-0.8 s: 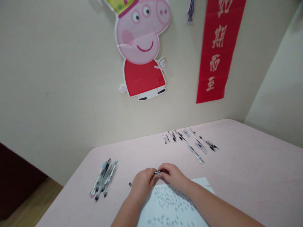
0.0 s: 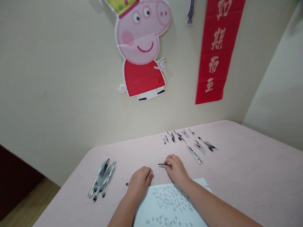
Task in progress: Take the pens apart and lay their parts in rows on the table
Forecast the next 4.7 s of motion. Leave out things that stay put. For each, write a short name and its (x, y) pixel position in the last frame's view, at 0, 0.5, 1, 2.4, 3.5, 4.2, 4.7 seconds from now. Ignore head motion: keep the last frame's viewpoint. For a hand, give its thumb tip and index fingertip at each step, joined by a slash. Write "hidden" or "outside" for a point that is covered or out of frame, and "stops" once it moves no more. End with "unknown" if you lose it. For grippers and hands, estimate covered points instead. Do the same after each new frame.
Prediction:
clear pen with black grip: (140, 178) (140, 178) (146, 178) (147, 176) (142, 174) (137, 172) (149, 171)
small pen tip cone: hidden hidden (157, 175) (159, 171) (161, 167) stops
thin black ink refill: hidden hidden hidden hidden (155, 169) (163, 163) (163, 163)
left hand: (151, 172)/(151, 177) (152, 175)/(153, 176) (153, 178)/(156, 178) (155, 175)/(156, 175) (150, 173)/(152, 174) (143, 171)/(146, 171) (153, 175)/(158, 175)
right hand: (167, 165)/(164, 165) (168, 167)/(162, 163) (159, 175)/(157, 176) (162, 172)/(159, 172) (163, 170)/(158, 167) (168, 162)/(166, 162) (171, 161)/(168, 160)

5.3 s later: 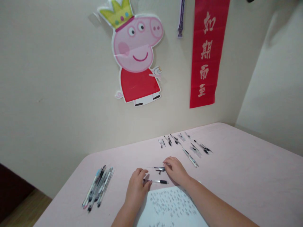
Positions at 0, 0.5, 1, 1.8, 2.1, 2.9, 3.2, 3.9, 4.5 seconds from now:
clear pen with black grip: (155, 181) (155, 177) (154, 176) (170, 164) (180, 159) (182, 157) (182, 159) stops
thin black ink refill: (157, 167) (156, 173) (153, 174) hidden hidden hidden hidden hidden hidden
left hand: (148, 182)/(150, 174) (148, 179)/(151, 177) (147, 179)/(150, 172) (149, 177)/(150, 175) (149, 177)/(150, 175) (148, 179)/(150, 175) (148, 179)/(151, 177) (146, 181)/(149, 182) (125, 176)/(127, 177)
right hand: (165, 165)/(162, 165) (157, 182)/(154, 173) (156, 179)/(152, 178) (170, 167)/(167, 168) (181, 160)/(178, 162) (182, 157)/(178, 155) (168, 165)/(164, 164) (154, 190)/(149, 189) (155, 190)/(148, 187)

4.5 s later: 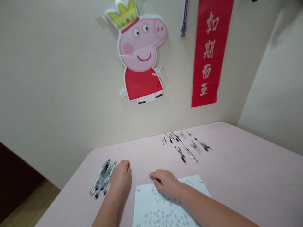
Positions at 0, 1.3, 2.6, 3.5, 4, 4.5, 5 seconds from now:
slim transparent pen: (112, 173) (147, 167) (144, 178) (141, 172) (141, 168) (146, 165) (145, 166)
small black pen end plug: hidden hidden (130, 184) (141, 178) (147, 175) (157, 168) (156, 168)
left hand: (128, 168)/(130, 169) (143, 169)/(148, 168) (152, 175)/(154, 176) (147, 170)/(149, 169) (140, 160)/(143, 161) (144, 164)/(144, 160) (143, 164)/(143, 162)
right hand: (156, 181)/(149, 179) (156, 172)/(152, 162) (157, 172)/(153, 173) (160, 167)/(158, 167) (162, 168)/(158, 165) (157, 167)/(158, 174) (157, 169)/(157, 173)

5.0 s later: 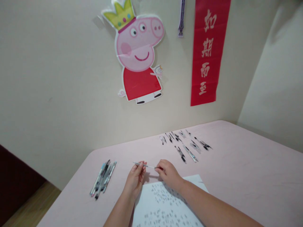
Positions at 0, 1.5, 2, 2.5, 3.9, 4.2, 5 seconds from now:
left hand: (143, 164)/(142, 162) (142, 165)/(142, 165) (142, 165)/(142, 165) (142, 164)/(141, 164) (136, 163)/(136, 163) (136, 162)/(137, 163) (139, 162)/(139, 162)
right hand: (156, 169)/(157, 173) (156, 172)/(156, 170) (157, 171)/(156, 171) (157, 169)/(157, 173) (160, 165)/(157, 166) (160, 164)/(158, 166) (158, 168)/(152, 164)

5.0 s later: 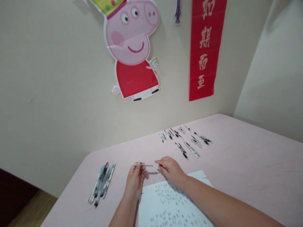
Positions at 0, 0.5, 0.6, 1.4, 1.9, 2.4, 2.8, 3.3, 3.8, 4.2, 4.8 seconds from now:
slim transparent pen: (143, 165) (131, 167) (135, 166) (152, 171) (157, 172) (162, 170) (160, 169) (152, 172) hidden hidden hidden
thin black ink refill: (149, 166) (157, 161) (158, 160) (156, 163) (156, 163) (157, 162) (157, 162) (154, 161) hidden hidden hidden
left hand: (140, 163)/(140, 163) (126, 165)/(128, 165) (133, 164)/(134, 164) (146, 163)/(149, 169) (161, 176)/(158, 186) (160, 185)/(159, 192) (159, 187)/(159, 193) (160, 187)/(157, 192) (162, 185)/(159, 190) (161, 184)/(160, 190) (161, 184)/(162, 191)
right hand: (160, 167)/(154, 164) (167, 160)/(164, 161) (167, 160)/(165, 162) (161, 169)/(159, 169) (163, 173)/(162, 169) (160, 176)/(159, 160) (162, 174)/(157, 163) (159, 170)/(150, 166) (157, 154)/(152, 147) (154, 144)/(152, 138) (154, 143)/(150, 137)

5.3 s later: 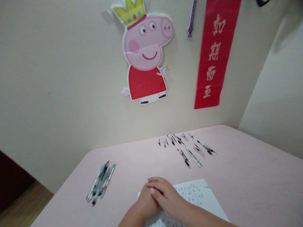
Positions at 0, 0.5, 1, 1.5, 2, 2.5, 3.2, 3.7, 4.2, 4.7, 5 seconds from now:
white pen with light blue cap: (108, 182) (108, 182) (108, 182) (108, 182) (108, 182) (116, 178) (159, 180) (155, 182) (152, 184) stops
left hand: (163, 197)/(169, 192) (164, 193)/(168, 193) (164, 194)/(168, 193) (122, 169)/(121, 172) (108, 174)/(107, 175) (112, 177)/(112, 179) (150, 180)/(152, 181) (157, 181)/(159, 180) (158, 182)/(158, 186) (159, 182)/(158, 185) (158, 183)/(158, 180)
right hand: (151, 189)/(145, 187) (159, 182)/(152, 180) (159, 182)/(153, 179) (159, 181)/(154, 177) (159, 182)/(154, 178) (159, 182)/(154, 177) (166, 172)/(162, 168) (163, 175)/(160, 174) (163, 181)/(159, 178) stops

